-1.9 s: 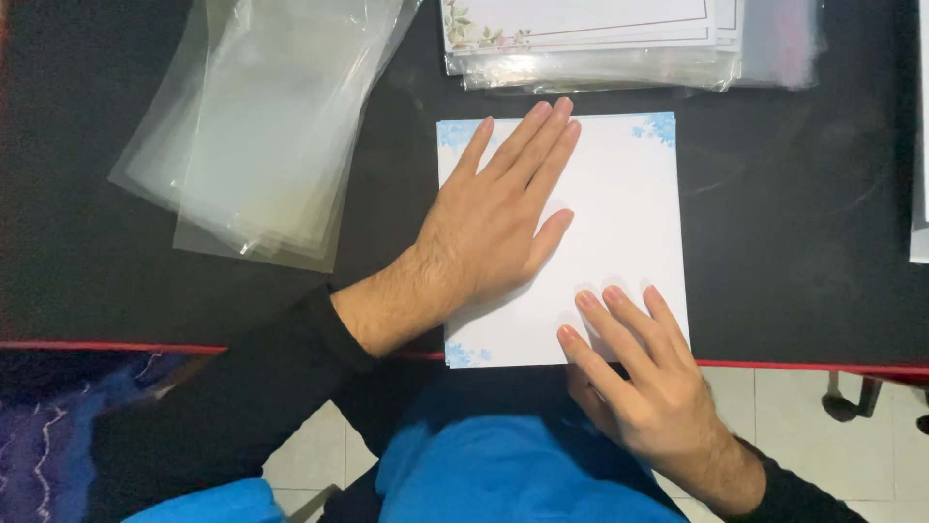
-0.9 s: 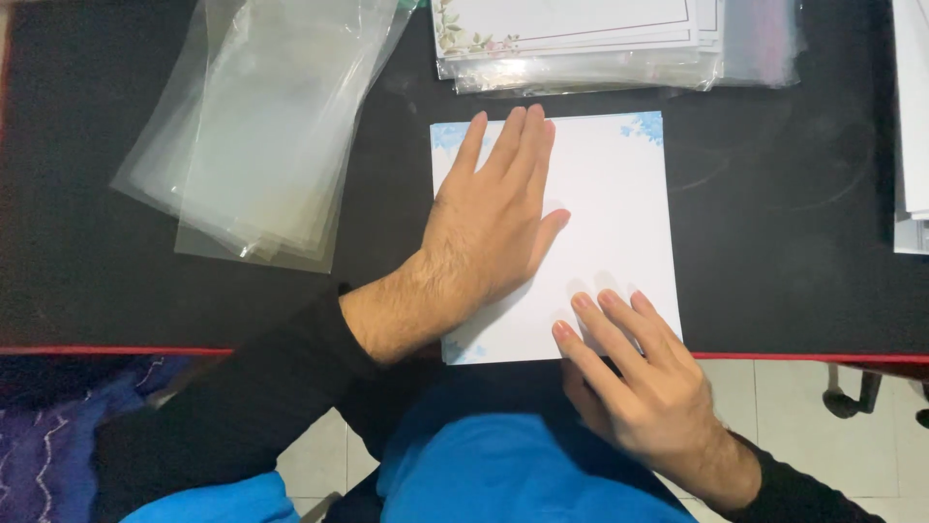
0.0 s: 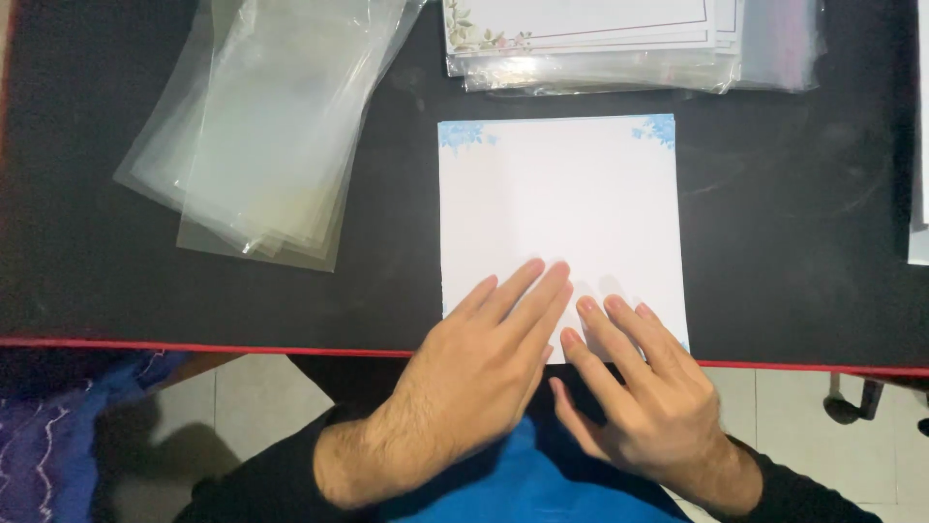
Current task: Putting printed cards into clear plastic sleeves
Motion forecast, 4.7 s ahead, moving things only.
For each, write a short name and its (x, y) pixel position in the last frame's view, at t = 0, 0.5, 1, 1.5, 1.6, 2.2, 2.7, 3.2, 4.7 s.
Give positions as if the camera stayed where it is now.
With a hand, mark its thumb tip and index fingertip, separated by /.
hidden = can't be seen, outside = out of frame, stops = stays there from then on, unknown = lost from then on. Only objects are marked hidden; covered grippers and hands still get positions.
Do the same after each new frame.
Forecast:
left hand: (544, 360)/(567, 289) (569, 299)/(552, 205) (578, 316)/(543, 199) (532, 279)/(494, 188) (531, 277)/(496, 186) (560, 287)/(555, 195) (556, 281)/(533, 187) (574, 294)/(570, 199) (496, 224)/(499, 180)
right hand: (557, 375)/(567, 335) (550, 373)/(570, 333) (537, 334)/(556, 209) (576, 294)/(607, 188) (561, 305)/(584, 198) (546, 324)/(574, 195) (556, 341)/(582, 213) (560, 339)/(581, 221) (620, 352)/(615, 273)

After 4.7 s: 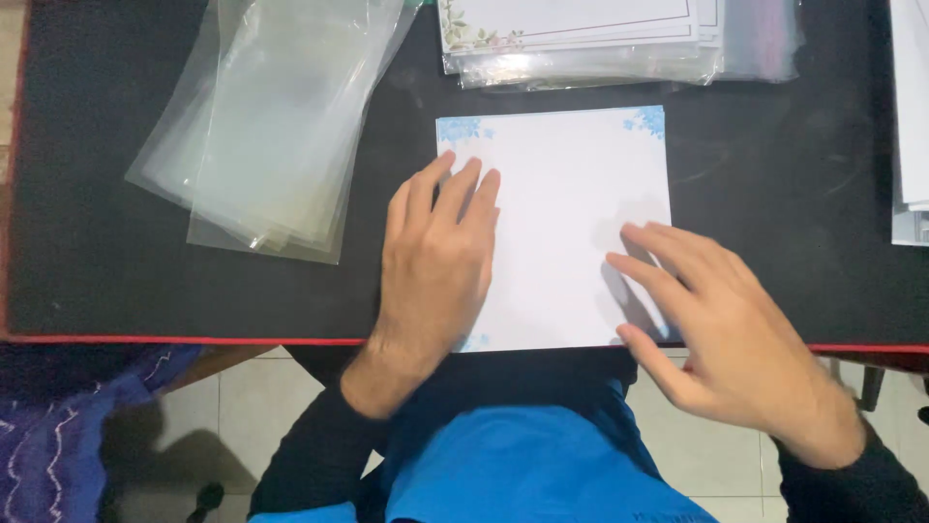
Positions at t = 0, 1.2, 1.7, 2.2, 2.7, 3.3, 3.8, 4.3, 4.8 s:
folded white card with floral border and blue inside corners: (569, 19) (569, 17) (588, 155) (481, 256) (476, 263) (474, 256) (496, 255) (494, 256) (483, 248)
clear plastic sleeve: (601, 22) (601, 5) (617, 136) (523, 227) (522, 236) (522, 230) (545, 224) (538, 224) (529, 219)
left hand: (496, 214)/(498, 171) (513, 51)/(531, 66) (566, 146)/(553, 41) (502, 219)/(530, 162) (503, 220)/(535, 174) (502, 205)/(533, 159) (515, 221)/(554, 169) (515, 220)/(550, 167) (510, 197)/(535, 160)
right hand: (618, 334)/(611, 258) (661, 142)/(613, 120) (658, 142)/(627, 94) (655, 140)/(642, 132) (647, 157)/(648, 157) (698, 145)/(671, 180) (682, 173)/(638, 172) (702, 138)/(658, 156) (678, 162)/(679, 159)

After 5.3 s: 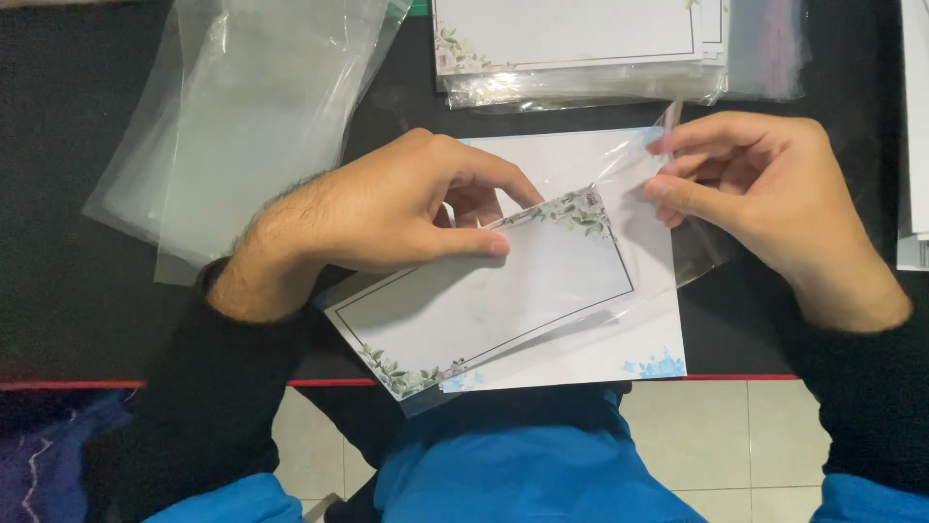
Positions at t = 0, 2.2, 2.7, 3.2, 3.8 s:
folded white card with floral border and blue inside corners: (483, 291) hidden hidden (614, 239) (572, 237)
clear plastic sleeve: (525, 267) hidden (305, 147) (261, 139) (261, 139)

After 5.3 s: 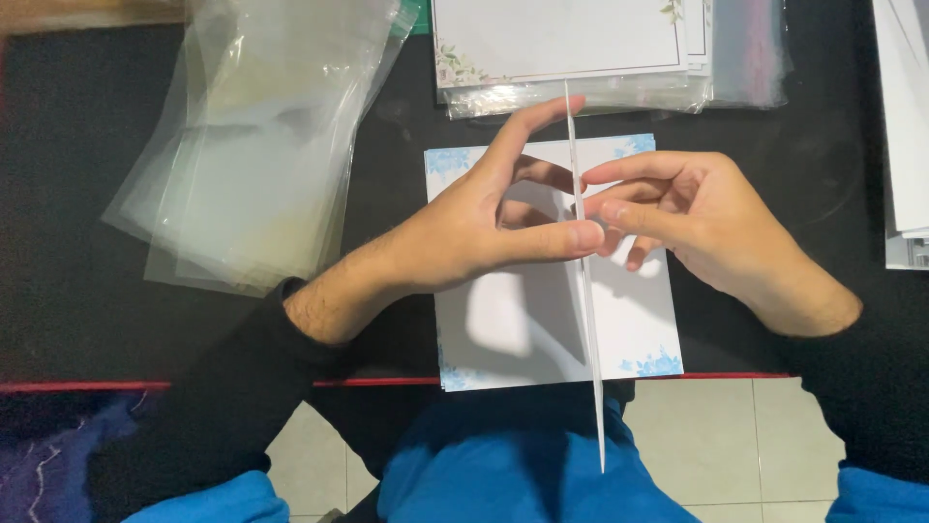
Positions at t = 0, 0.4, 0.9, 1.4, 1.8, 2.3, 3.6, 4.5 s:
folded white card with floral border and blue inside corners: (585, 269) (589, 265) (587, 264) (604, 254) (599, 246) (637, 287) (630, 307) (564, 269)
left hand: (588, 242)/(582, 103) (594, 233)/(563, 104) (582, 238)/(560, 107) (561, 178)/(534, 88) (534, 209)/(568, 143) (573, 215)/(608, 182) (600, 221)/(558, 201) (470, 202)/(492, 179)
right hand: (606, 213)/(582, 183) (619, 208)/(591, 168) (624, 221)/(602, 145) (644, 204)/(618, 148) (681, 215)/(638, 187) (617, 206)/(630, 132) (618, 206)/(613, 152) (578, 305)/(562, 234)

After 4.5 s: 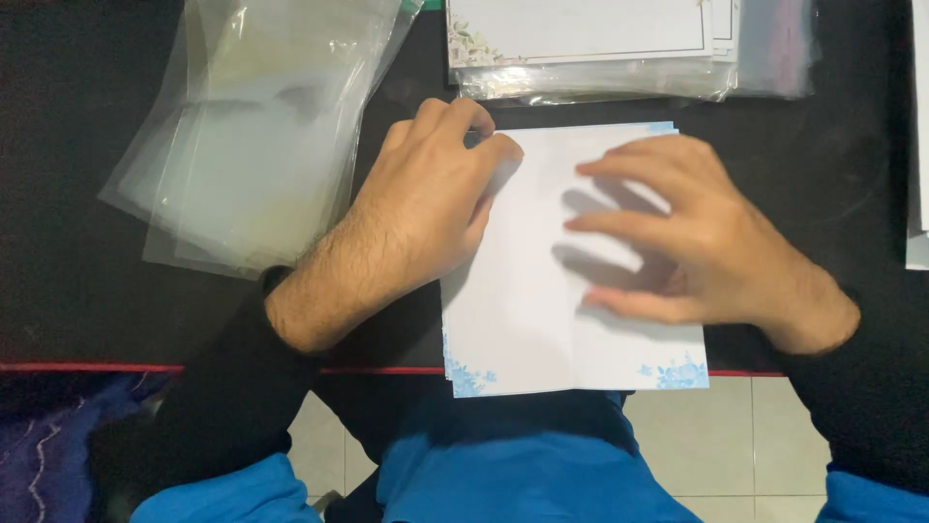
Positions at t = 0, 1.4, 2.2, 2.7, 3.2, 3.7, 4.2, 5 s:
left hand: (478, 190)/(501, 167) (544, 195)/(528, 132) (546, 202)/(570, 129) (539, 241)/(556, 152) (537, 395)/(550, 332) (548, 347)/(555, 348) (557, 368)/(547, 391) (551, 368)/(540, 404)
right hand: (586, 300)/(573, 227) (577, 396)/(515, 297) (570, 396)/(526, 284) (544, 329)/(548, 220) (559, 266)/(541, 188) (542, 221)/(534, 161) (534, 142)/(510, 64) (520, 161)/(488, 104)

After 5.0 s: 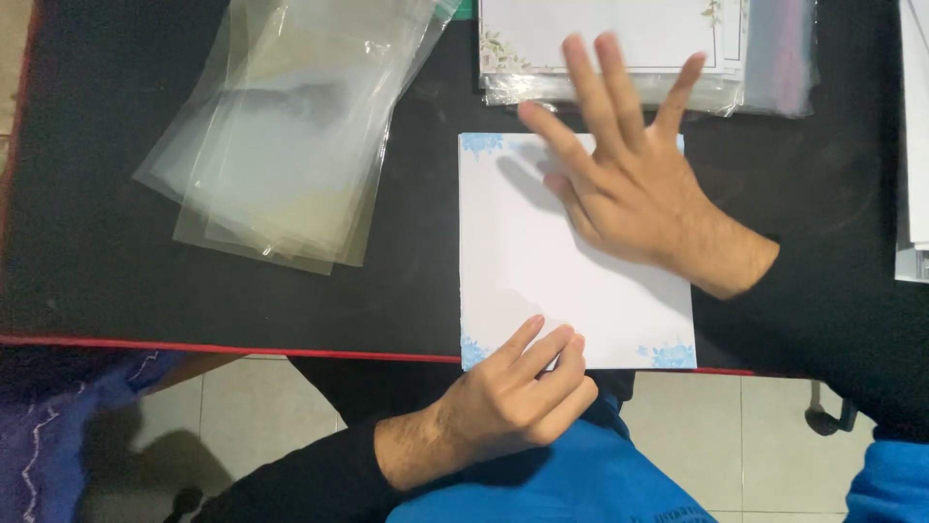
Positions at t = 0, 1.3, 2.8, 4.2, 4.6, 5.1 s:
left hand: (574, 352)/(561, 389) (590, 391)/(567, 375) (579, 276)/(581, 146) (570, 332)/(588, 184) (534, 331)/(550, 195) (599, 137)/(494, 173)
right hand: (543, 160)/(520, 104) (557, 303)/(556, 179) (573, 417)/(567, 360) (564, 297)/(586, 174) (607, 329)/(613, 204) (603, 328)/(620, 208)

